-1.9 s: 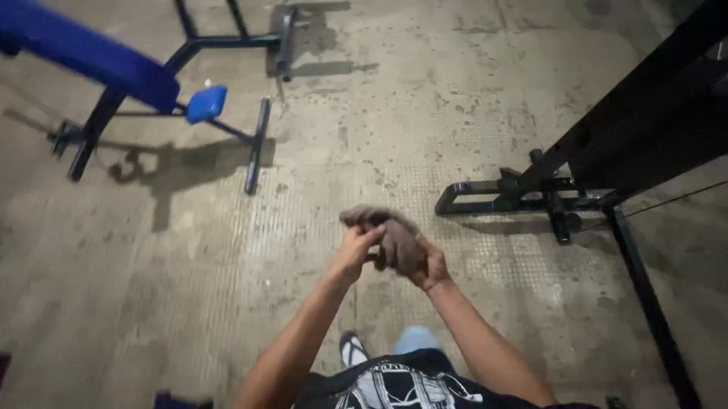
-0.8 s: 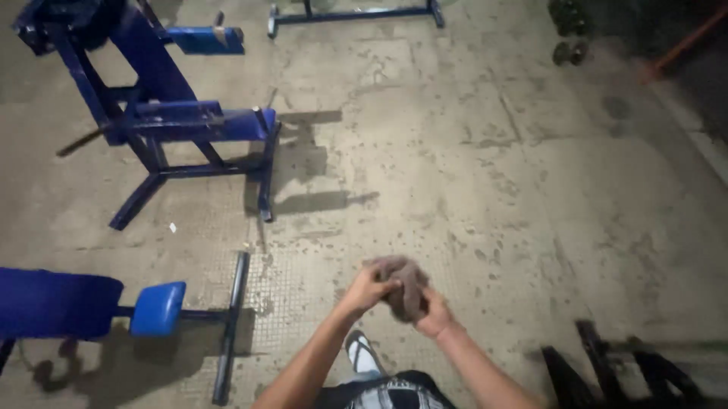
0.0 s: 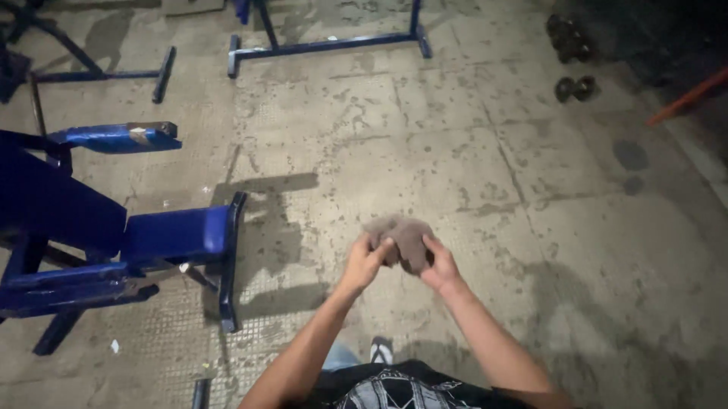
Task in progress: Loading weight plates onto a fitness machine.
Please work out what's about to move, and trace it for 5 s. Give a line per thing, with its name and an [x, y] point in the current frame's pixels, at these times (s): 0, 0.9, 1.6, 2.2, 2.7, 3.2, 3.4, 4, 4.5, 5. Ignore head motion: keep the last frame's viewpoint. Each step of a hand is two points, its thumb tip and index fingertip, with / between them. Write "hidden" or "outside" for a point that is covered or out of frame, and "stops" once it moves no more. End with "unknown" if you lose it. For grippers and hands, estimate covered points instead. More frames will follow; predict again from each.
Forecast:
gray-brown cloth: [403, 241] [380, 235] [360, 154] [350, 61] outside outside stops
dark gray 10 lb weight plate: hidden hidden outside outside outside outside outside outside outside [308, 6]
left hand: [390, 241]/[391, 244] [380, 233]/[379, 232] [355, 152]/[355, 147] [349, 58]/[348, 54] outside outside [301, 1]/[287, 6] [298, 4]/[285, 7] [297, 8]/[293, 14] [300, 10]/[297, 9]
right hand: [428, 235]/[414, 229] [385, 229]/[380, 224] [365, 145]/[357, 142] [358, 59]/[351, 49] outside outside outside outside outside outside/[321, 0]

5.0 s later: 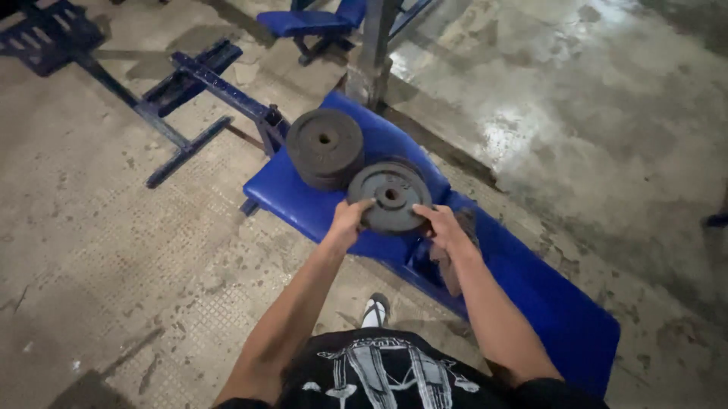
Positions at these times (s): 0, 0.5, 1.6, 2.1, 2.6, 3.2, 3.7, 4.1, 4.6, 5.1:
dark gray 10 lb weight plate: [390, 198] [235, 214] outside outside outside outside outside outside outside outside
left hand: [373, 195]/[368, 194] [203, 220]/[207, 202] outside outside outside outside outside outside outside outside
right hand: [416, 205]/[415, 212] [275, 223]/[275, 209] outside outside outside outside outside outside outside outside

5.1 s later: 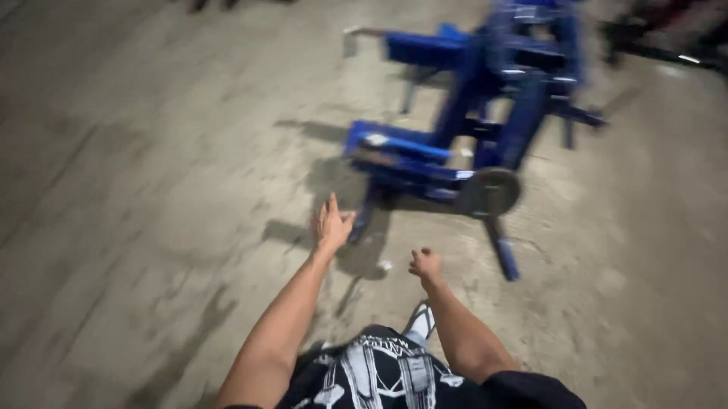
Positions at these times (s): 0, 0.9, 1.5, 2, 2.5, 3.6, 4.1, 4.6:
black weight plate: hidden outside outside outside outside outside [473, 314] [508, 277]
left hand: [353, 215]/[332, 192] outside outside outside outside outside/[348, 403] [479, 294]/[469, 277] [510, 252]/[494, 241]
right hand: [413, 251]/[418, 249] outside outside outside outside outside [490, 339]/[487, 340] [527, 290]/[528, 289]

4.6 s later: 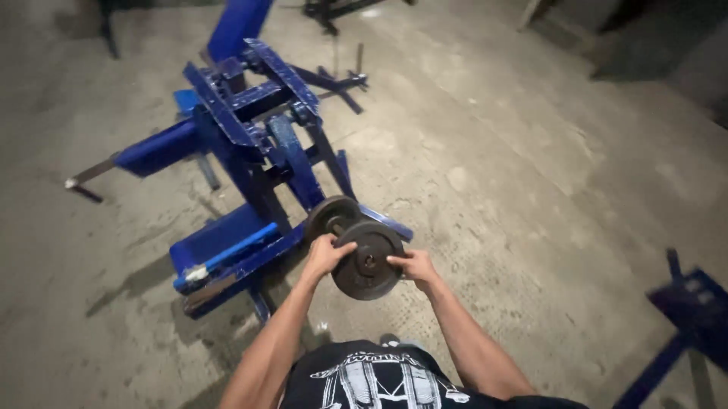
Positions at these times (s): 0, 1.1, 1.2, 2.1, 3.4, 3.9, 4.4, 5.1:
black weight plate: [367, 260] [343, 231] [342, 231] [355, 221] stops
left hand: [354, 240]/[339, 240] [322, 240]/[307, 238] [321, 238]/[306, 236] [308, 230]/[288, 229] outside unknown
right hand: [388, 254]/[389, 251] [358, 228]/[364, 219] [357, 226]/[362, 218] [355, 229]/[363, 238] outside unknown

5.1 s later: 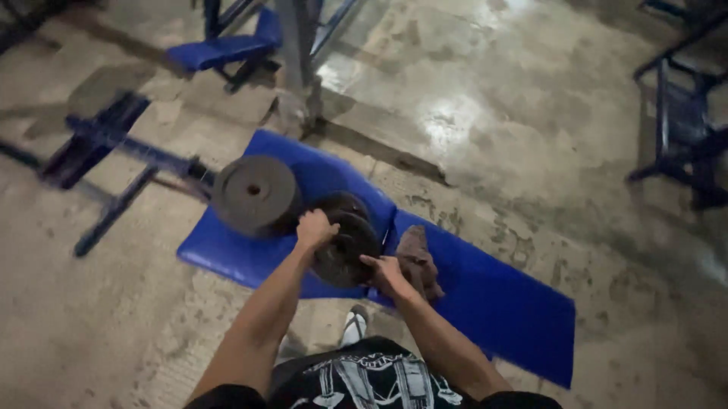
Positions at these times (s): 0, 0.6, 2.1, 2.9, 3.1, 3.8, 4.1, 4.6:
black weight plate: [345, 248] [252, 342] outside outside outside outside outside outside
left hand: [340, 233]/[322, 222] [216, 335]/[211, 354] outside outside outside outside outside outside
right hand: [360, 268]/[370, 276] [271, 320]/[292, 309] outside outside outside outside outside outside

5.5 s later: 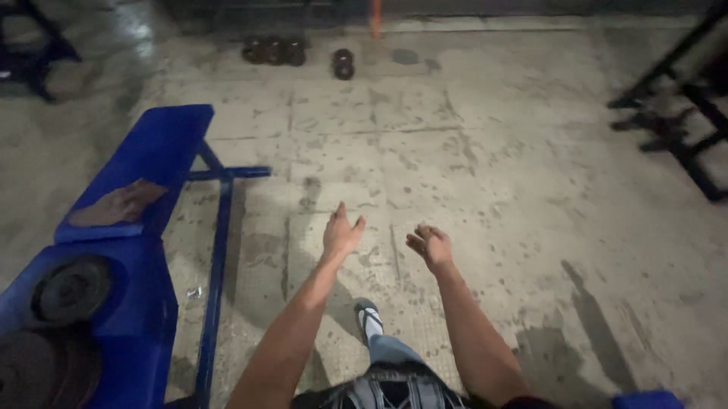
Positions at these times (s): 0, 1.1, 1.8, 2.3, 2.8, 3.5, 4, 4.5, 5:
black weight plate: [72, 290] [72, 290] [72, 290] [72, 290] [87, 280] [101, 278] [121, 262] [162, 266] [222, 328]
left hand: [364, 218]/[340, 202] [124, 159]/[95, 166] [123, 224]/[102, 238] [116, 260]/[85, 289] [100, 290]/[59, 322] [97, 286]/[53, 308] [115, 267]/[89, 304] [130, 279]/[153, 302] [210, 354]/[239, 364]
right hand: [423, 223]/[419, 223] [156, 111]/[157, 118] [92, 176]/[99, 184] [86, 239]/[92, 241] [93, 257]/[106, 251] [113, 253]/[120, 244] [129, 247]/[134, 235] [172, 240]/[164, 245] [205, 302]/[211, 300]

